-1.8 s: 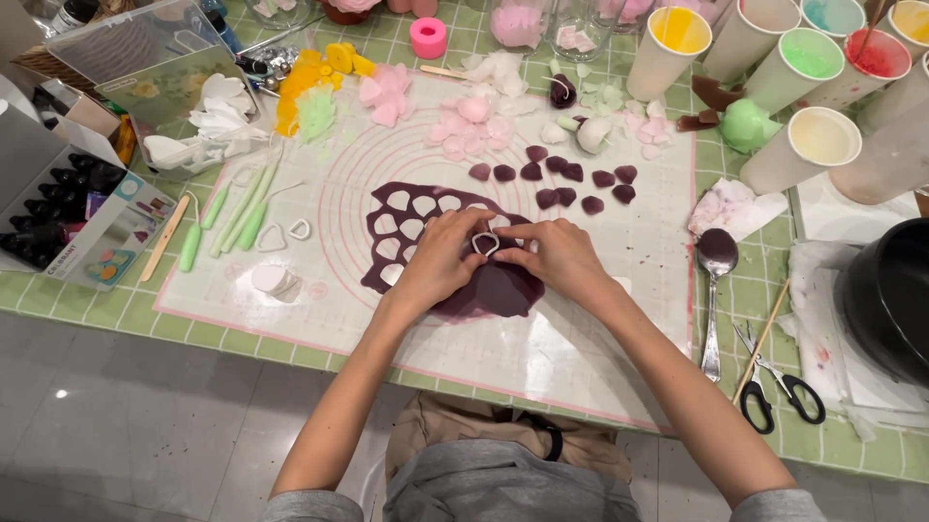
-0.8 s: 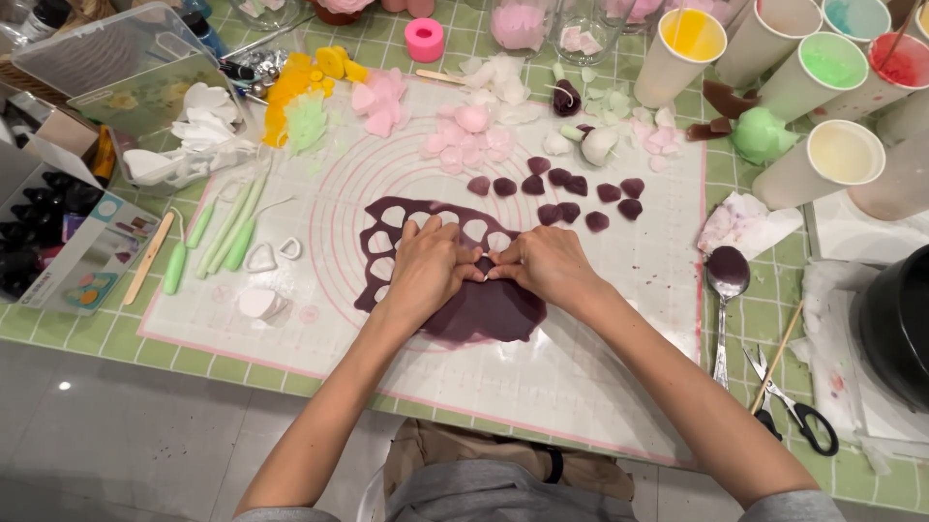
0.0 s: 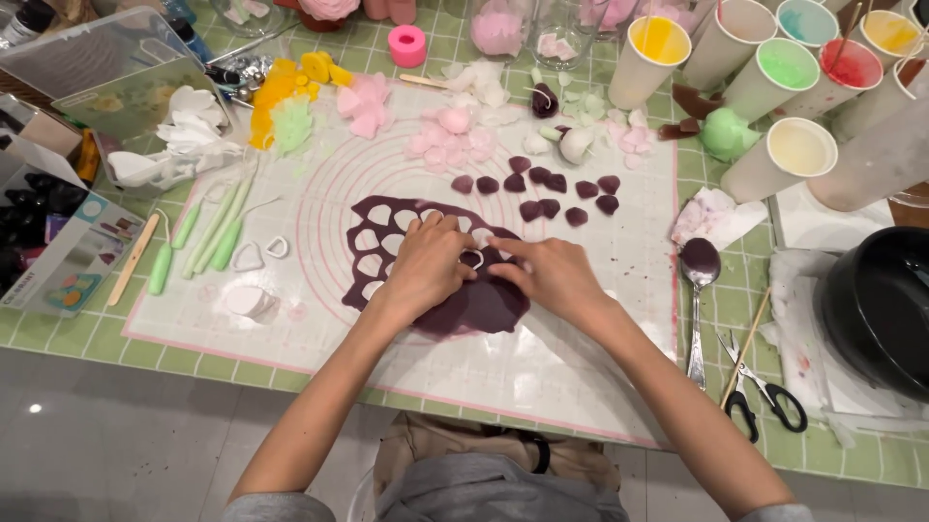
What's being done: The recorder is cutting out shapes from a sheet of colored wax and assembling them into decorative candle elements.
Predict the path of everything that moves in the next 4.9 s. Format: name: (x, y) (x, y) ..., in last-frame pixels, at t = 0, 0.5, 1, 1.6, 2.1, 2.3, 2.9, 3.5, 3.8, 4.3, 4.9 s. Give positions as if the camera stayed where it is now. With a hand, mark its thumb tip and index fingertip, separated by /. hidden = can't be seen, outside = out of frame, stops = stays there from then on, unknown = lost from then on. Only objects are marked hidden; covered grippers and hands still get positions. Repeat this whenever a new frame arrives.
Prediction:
white petal outline cutter: (472, 260) (475, 261) (474, 258) (614, 243) (619, 232) (610, 226) (575, 284) stops
white petal mold bottom half: hidden (643, 298) (622, 301) (656, 268) (664, 255) (655, 253) (627, 276) (609, 253) (604, 253) (612, 251) (646, 229)
purple wax petal: hidden hidden (472, 258) (608, 237) (623, 231) (616, 223) (604, 232) (599, 253) (600, 256) (609, 254) (646, 229)
left hand: (468, 275)/(475, 246) (466, 275)/(473, 250) (466, 257)/(478, 242) (611, 244)/(618, 231) (612, 231)/(621, 221) (609, 219)/(610, 216) (599, 232)/(599, 229) (603, 247)/(592, 246) (605, 252)/(588, 248) (615, 245)/(600, 240) (607, 334)/(607, 293)
right hand: (491, 271)/(491, 243) (603, 288)/(595, 270) (584, 294)/(574, 279) (617, 255)/(619, 222) (626, 241)/(628, 212) (620, 236)/(615, 223) (622, 237)/(605, 247) (626, 239)/(599, 235) (620, 242)/(593, 229) (629, 239)/(600, 228) (672, 225)/(641, 216)

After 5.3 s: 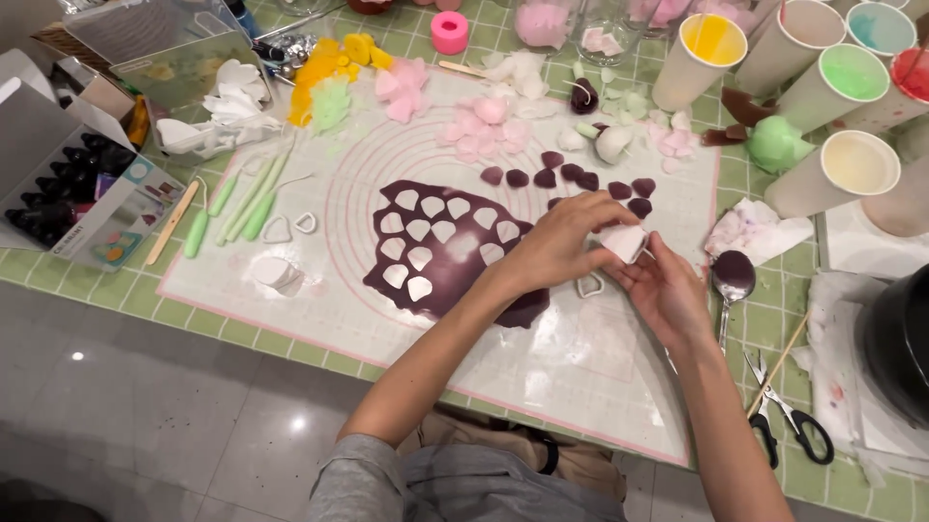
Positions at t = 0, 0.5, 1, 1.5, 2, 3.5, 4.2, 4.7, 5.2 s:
white petal mold top half: (623, 241) (621, 243) (622, 243) (633, 238) (639, 250) (624, 236) (615, 305) stops
white petal mold bottom half: (636, 251) (633, 255) (623, 255) (634, 246) (639, 256) (640, 235) (640, 241) (656, 223) (673, 237)
purple wax petal: hidden hidden hidden hidden hidden hidden (636, 237) (544, 179) (529, 149)
left hand: (614, 267)/(632, 228) (613, 263)/(630, 227) (611, 267)/(635, 230) (645, 262)/(646, 215) (626, 239)/(641, 228) (629, 246)/(617, 219) (627, 230)/(633, 208) (570, 175)/(570, 173) (525, 149)/(522, 142)
right hand: (660, 235)/(624, 234) (660, 232)/(617, 232) (631, 247)/(614, 229) (638, 242)/(619, 225) (626, 254)/(623, 235) (649, 239)/(628, 221) (656, 238)/(635, 236) (680, 223)/(654, 211) (704, 211)/(671, 217)

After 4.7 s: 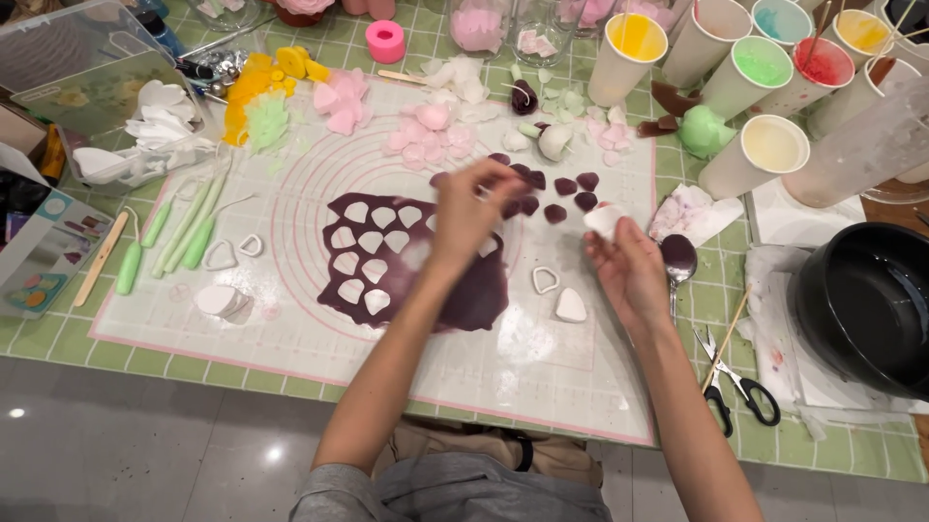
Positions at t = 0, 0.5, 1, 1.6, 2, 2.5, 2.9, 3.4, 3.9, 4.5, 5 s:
white petal outline cutter: (544, 278) (544, 278) (548, 289) (411, 290) (416, 297) (419, 289) (421, 286) (422, 278) (422, 282) (426, 287) (427, 293)
white petal mold bottom half: (602, 222) (618, 234) (659, 229) (522, 283) hidden hidden hidden hidden hidden hidden (524, 289)
purple wax petal: (493, 186) (477, 156) (477, 164) stops
left hand: (518, 181)/(518, 179) (473, 156)/(470, 150) (544, 303)/(549, 270) (427, 302)/(417, 266) (434, 311)/(426, 275) (428, 301)/(422, 272) (431, 294)/(424, 274) (428, 291)/(420, 275) (422, 287)/(420, 277) (431, 304)/(427, 275) (429, 299)/(429, 274)
right hand: (624, 221)/(600, 210) (644, 208)/(615, 215) (678, 201)/(664, 194) (484, 296)/(476, 275) (435, 300)/(431, 271) (437, 298)/(435, 272) (436, 293)/(441, 280) (435, 288)/(445, 277) (434, 288)/(444, 276) (477, 287)/(471, 258) (489, 301)/(481, 279)

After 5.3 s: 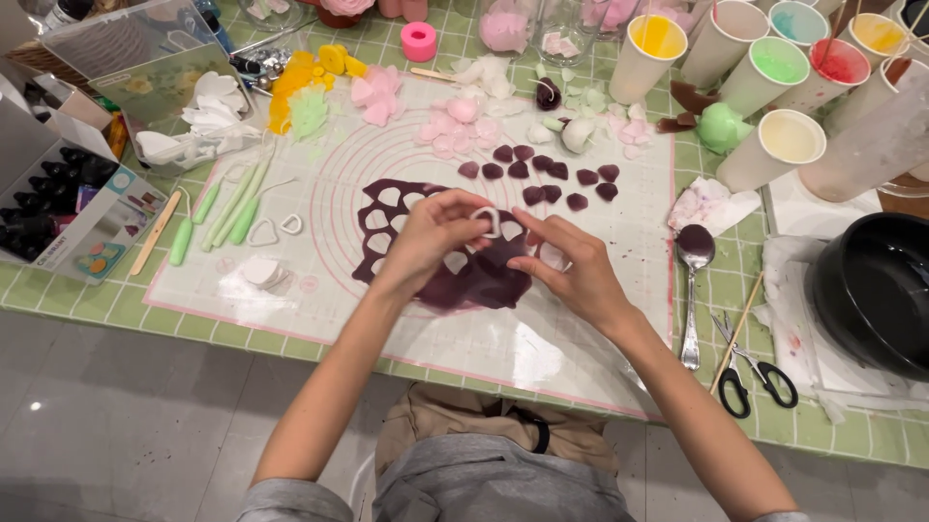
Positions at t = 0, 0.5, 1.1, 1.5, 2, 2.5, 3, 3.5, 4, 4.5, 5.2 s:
white petal outline cutter: (486, 222) (569, 230) (562, 224) (570, 243) stops
white petal mold top half: (586, 283) (586, 283) (586, 283) (586, 283) (586, 283) (586, 283) (586, 283) (605, 235) (619, 220) (626, 221) (613, 231)
white petal mold bottom half: (552, 257) (571, 254) (591, 252) (602, 251) (603, 230) (606, 232) (617, 220) (621, 221) (625, 235) (627, 230) (614, 237)
purple wax petal: (485, 223) (569, 235) (582, 221) (586, 217) (600, 225) (605, 227) (617, 219) (621, 221) hidden hidden hidden
left hand: (484, 226)/(489, 210) (569, 234)/(575, 223) (558, 226)/(563, 218) (579, 221)/(578, 215) (606, 213)/(594, 210) (608, 216)/(597, 211) (607, 218)/(601, 210) (608, 267)/(623, 220) (624, 247)/(622, 206) (625, 229)/(624, 194) (612, 232)/(620, 217)
right hand: (512, 268)/(512, 209) (575, 247)/(574, 222) (593, 228)/(587, 226) (597, 224)/(586, 224) (621, 219)/(591, 221) (622, 219)/(592, 219) (636, 216)/(606, 208) (645, 223)/(619, 216) (646, 221)/(614, 216) (631, 227)/(611, 212) (616, 236)/(609, 221)

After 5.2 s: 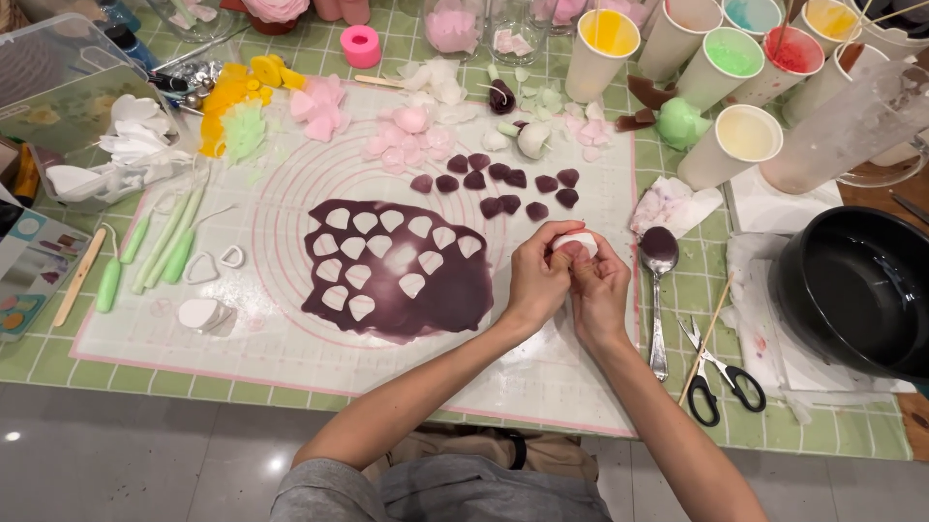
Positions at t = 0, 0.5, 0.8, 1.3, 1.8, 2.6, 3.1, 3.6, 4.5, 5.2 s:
white petal outline cutter: (527, 265) (527, 265) (527, 265) (527, 265) (527, 265) (527, 265) (532, 260) (384, 285) (369, 322) (377, 316)
white petal mold top half: (575, 242) (574, 234) (569, 240) (552, 308) (547, 298) stops
white petal mold bottom half: (576, 248) (577, 240) (578, 250) (593, 235) (584, 246) (611, 229) (635, 232) (587, 263) (430, 303) hidden
purple wax petal: hidden hidden hidden (591, 235) (577, 243) (444, 185) (460, 195) stops
left hand: (574, 245)/(581, 227) (572, 236)/(575, 215) (568, 247)/(573, 222) (549, 309)/(551, 288) (575, 244)/(574, 217) (442, 184)/(435, 180) (532, 277)/(538, 242) (402, 297)/(389, 264) (390, 336)/(382, 300) (399, 328)/(384, 303)
right hand: (579, 247)/(571, 230) (582, 239)/(564, 223) (603, 230)/(567, 227) (620, 228)/(586, 214) (602, 240)/(583, 235) (639, 216)/(606, 206) (647, 218)/(639, 199) (546, 259)/(542, 249) (401, 324)/(391, 297) (404, 320)/(403, 299)

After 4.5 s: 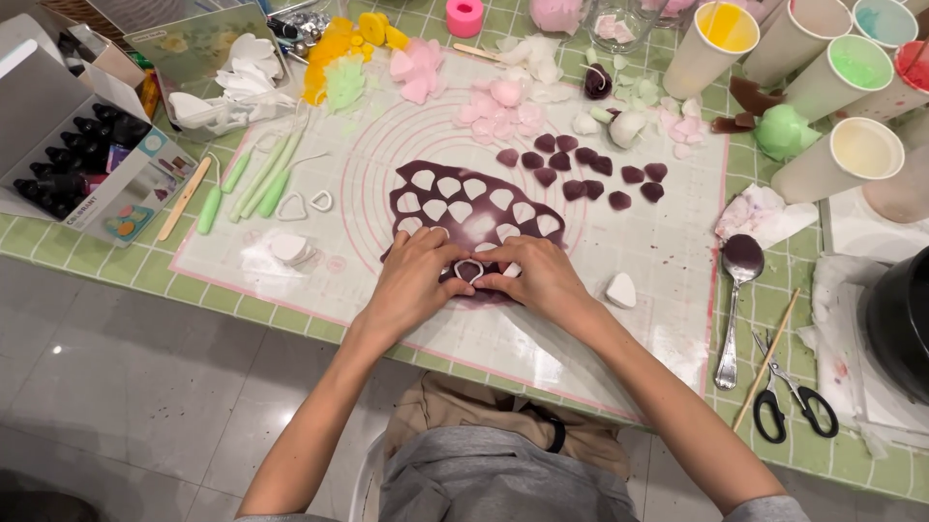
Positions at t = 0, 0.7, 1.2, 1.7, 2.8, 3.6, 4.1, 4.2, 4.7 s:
white petal outline cutter: (467, 270) (472, 269) (472, 266) (471, 268) (469, 270) (662, 201) (641, 191) (628, 208) hidden
white petal mold bottom half: (511, 270) hidden hidden hidden (601, 269) (670, 242) (715, 225) (687, 226) (662, 240)
purple wax petal: hidden hidden hidden hidden (469, 271) (668, 203) (669, 192) (674, 193) (657, 198)
left hand: (469, 295)/(465, 259) (477, 288)/(466, 263) (478, 278)/(467, 268) (477, 281)/(465, 264) (476, 288)/(475, 255) (666, 204)/(674, 189) (637, 185)/(647, 182) (622, 206)/(634, 196) (649, 203)/(648, 203)
right hand: (480, 285)/(474, 258) (482, 282)/(483, 262) (483, 278)/(483, 265) (480, 282)/(481, 263) (560, 282)/(568, 266) (669, 215)/(680, 188) (683, 197)/(672, 203) (689, 196)/(673, 200) (670, 211)/(648, 215)

